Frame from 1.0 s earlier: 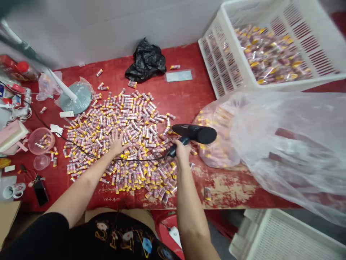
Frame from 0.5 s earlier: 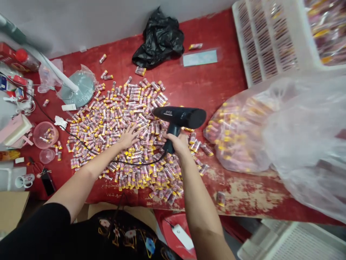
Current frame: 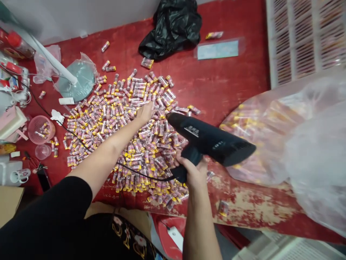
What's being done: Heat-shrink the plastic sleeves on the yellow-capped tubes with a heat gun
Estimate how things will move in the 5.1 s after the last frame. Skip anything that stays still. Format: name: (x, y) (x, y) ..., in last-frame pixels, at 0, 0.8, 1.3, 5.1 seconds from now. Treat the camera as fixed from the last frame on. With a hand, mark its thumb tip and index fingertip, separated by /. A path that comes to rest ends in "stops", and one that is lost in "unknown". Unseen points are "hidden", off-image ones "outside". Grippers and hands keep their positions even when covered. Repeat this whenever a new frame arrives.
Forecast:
black heat gun: (202, 140) (201, 171) (148, 239) (108, 209)
sleeved pack of yellow-capped tubes: hidden (153, 171) (105, 240) hidden
left hand: (153, 109)/(152, 106) (146, 173)/(147, 168) (94, 259)/(104, 236) (96, 178)/(98, 178)
right hand: (175, 155)/(185, 153) (164, 180)/(172, 170) (110, 240)/(128, 220) (89, 230)/(112, 221)

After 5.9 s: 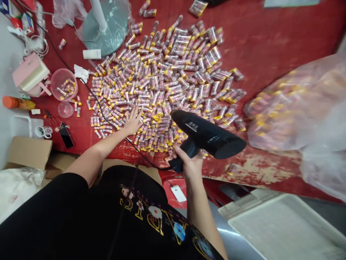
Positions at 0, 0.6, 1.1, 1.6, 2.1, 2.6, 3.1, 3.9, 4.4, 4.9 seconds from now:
black heat gun: (202, 135) (211, 122) (252, 123) (212, 124) (198, 137) (229, 125) (252, 114) (275, 104) (263, 98) (246, 108)
pile of yellow-capped tubes: (162, 90) (181, 82) (177, 84) (182, 80) (181, 81) (180, 86) (180, 82) (184, 78) (194, 79) (175, 86)
left hand: (144, 122)/(144, 110) (145, 107)/(144, 96) (184, 117)/(192, 106) (148, 105)/(149, 92) (152, 134)/(157, 123) (150, 102)/(154, 93) (186, 102)/(190, 95) (190, 93)/(195, 83) (156, 100)/(157, 93) (141, 83)/(130, 71)
right hand: (173, 145)/(182, 146) (184, 132)/(190, 136) (213, 133)/(222, 137) (185, 137)/(189, 141) (176, 149)/(179, 153) (193, 136)/(201, 139) (213, 126)/(222, 131) (227, 118)/(237, 121) (224, 110)/(234, 115) (207, 122)/(216, 125)

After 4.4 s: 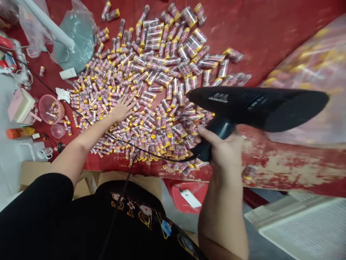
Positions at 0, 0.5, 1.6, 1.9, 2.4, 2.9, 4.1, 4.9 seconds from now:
black heat gun: (238, 108) (215, 125) (135, 116) (132, 124) (126, 111) (130, 147) (151, 208) (199, 211)
pile of yellow-capped tubes: (151, 97) (142, 102) (117, 112) (116, 110) (110, 106) (108, 115) (146, 158) (176, 153)
left hand: (136, 111)/(138, 102) (118, 97)/(106, 87) (121, 127)/(119, 117) (121, 115)/(118, 105) (130, 127)/(130, 116) (118, 127)/(116, 116) (138, 159)/(143, 146) (155, 151)/(159, 135)
right hand: (193, 127)/(212, 127) (175, 143)/(191, 143) (121, 138)/(136, 130) (120, 148)/(137, 140) (113, 137)/(129, 129) (116, 168)/(132, 162) (134, 207)/(141, 198) (166, 212)/(172, 200)

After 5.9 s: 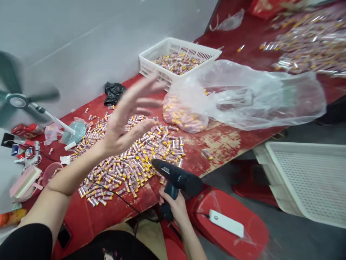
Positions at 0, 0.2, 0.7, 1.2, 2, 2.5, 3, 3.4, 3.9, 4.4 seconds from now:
black heat gun: (176, 178) (177, 172) (187, 182) (197, 192) (164, 173) (165, 184) (163, 196) (172, 200) (160, 194) (143, 202)
pile of yellow-capped tubes: (130, 155) (130, 155) (133, 140) (138, 139) (133, 143) (125, 149) (124, 148) (118, 152) (122, 151) (118, 154)
right hand: (159, 188)/(165, 189) (158, 184)/(163, 184) (173, 189)/(177, 188) (177, 196)/(182, 196) (152, 182)/(156, 181) (150, 194)/(157, 192) (146, 208)/(154, 206) (153, 207)/(163, 206) (145, 206)/(154, 203) (131, 220)/(141, 214)

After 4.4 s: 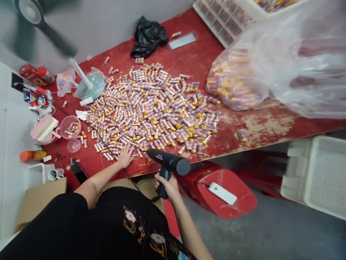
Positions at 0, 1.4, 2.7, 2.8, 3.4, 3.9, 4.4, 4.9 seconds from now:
black heat gun: (168, 162) (198, 157) (232, 133) (230, 131) (248, 111) (190, 95) (202, 100) (168, 96)
pile of yellow-capped tubes: (150, 112) (148, 112) (153, 107) (153, 106) (152, 107) (149, 107) (149, 108) (151, 105)
left hand: (133, 157)/(133, 146) (145, 157)/(144, 142) (164, 143)/(165, 134) (165, 143)/(165, 135) (149, 132)/(145, 141) (136, 132)/(134, 136) (154, 115)/(154, 107) (135, 115)/(131, 110)
right hand: (155, 175)/(161, 171) (180, 165)/(187, 166) (210, 137)/(215, 140) (210, 135)/(216, 139) (222, 115)/(229, 119) (181, 108)/(186, 110) (187, 113)/(192, 116) (160, 111)/(165, 113)

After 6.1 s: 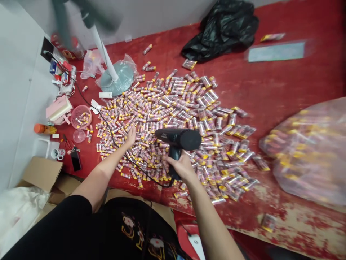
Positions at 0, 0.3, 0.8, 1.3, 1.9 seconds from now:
black heat gun: (177, 139) (183, 137) (239, 181) outside (255, 232)
pile of yellow-capped tubes: (168, 130) (167, 130) (165, 129) (176, 128) (183, 131)
left hand: (134, 125)/(135, 122) (146, 138)/(147, 130) (170, 151)/(178, 142) (195, 179)/(209, 173) (189, 153)/(199, 153)
right hand: (160, 155)/(169, 151) (161, 151)/(173, 150) (202, 184)/(212, 188) (245, 238)/(248, 239) (222, 223)/(222, 220)

